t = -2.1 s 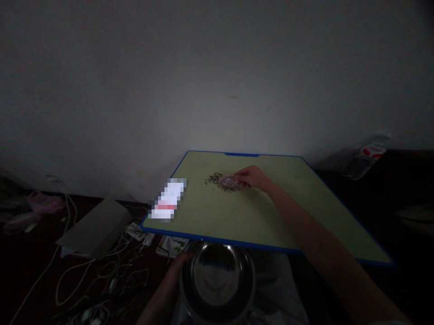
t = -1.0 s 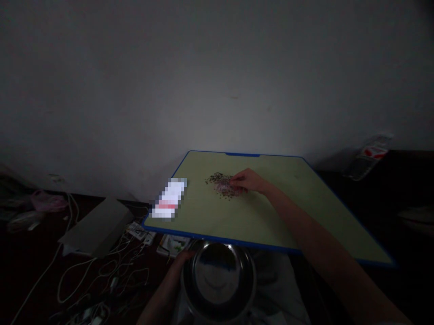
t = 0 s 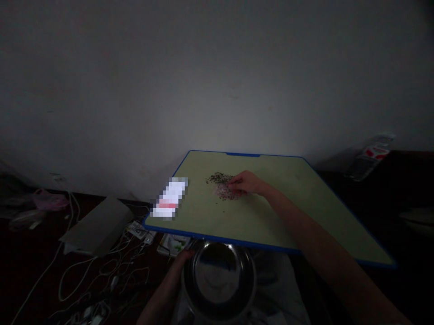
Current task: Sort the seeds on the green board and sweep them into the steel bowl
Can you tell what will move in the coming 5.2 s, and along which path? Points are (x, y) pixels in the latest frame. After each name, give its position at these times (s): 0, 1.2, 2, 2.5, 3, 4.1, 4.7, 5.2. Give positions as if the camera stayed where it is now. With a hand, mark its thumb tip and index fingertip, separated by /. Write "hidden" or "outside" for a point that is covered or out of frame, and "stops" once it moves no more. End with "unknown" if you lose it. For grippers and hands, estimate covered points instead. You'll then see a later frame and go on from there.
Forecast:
translucent pink protractor: (225, 190) (224, 192) (225, 193) (224, 195) (223, 196) (221, 202) stops
right hand: (228, 188)/(229, 191) (226, 189)/(227, 192) (228, 190)/(228, 192) (227, 192)/(227, 194) (226, 194)/(226, 196) stops

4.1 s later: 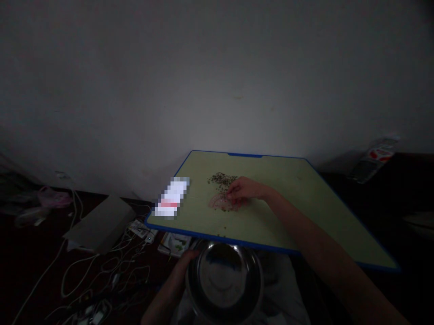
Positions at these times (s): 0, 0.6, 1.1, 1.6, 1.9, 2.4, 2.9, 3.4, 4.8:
translucent pink protractor: (223, 202) (225, 199) (224, 201) (224, 202) (228, 195) (226, 208) (237, 202) (256, 232) (239, 223)
steel bowl: (225, 282) (225, 282) (225, 281) (225, 281) (225, 282) (226, 281) (226, 279) (226, 277) (222, 272)
right hand: (227, 200)/(228, 200) (229, 197)/(229, 198) (228, 197)/(228, 198) (227, 198)/(226, 199) (231, 194)/(231, 194) (229, 205)/(230, 204) (241, 202)/(242, 202) (269, 233)/(265, 235) (248, 220)/(241, 219)

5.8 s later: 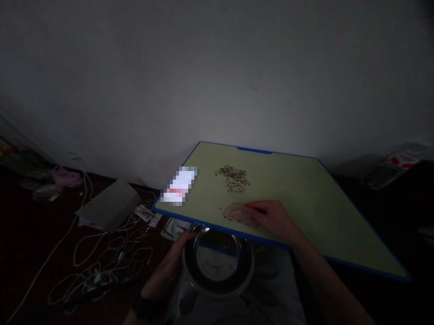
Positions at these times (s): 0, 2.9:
translucent pink protractor: (240, 214) (213, 175)
right hand: (247, 209)/(240, 211) (217, 174)/(219, 177)

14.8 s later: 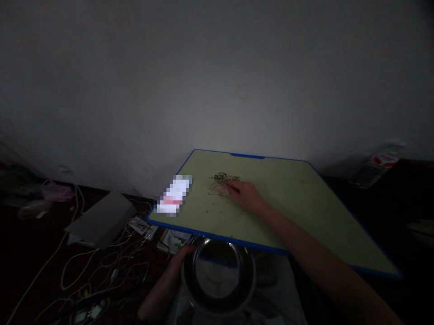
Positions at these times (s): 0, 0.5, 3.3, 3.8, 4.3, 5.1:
translucent pink protractor: (221, 190) (220, 190) (228, 182) (229, 182) (221, 185) (217, 193)
right hand: (228, 188)/(222, 185) (227, 189)/(221, 186) (234, 182)/(229, 179) (234, 181)/(230, 180) (226, 185)/(221, 181) (224, 191)/(220, 189)

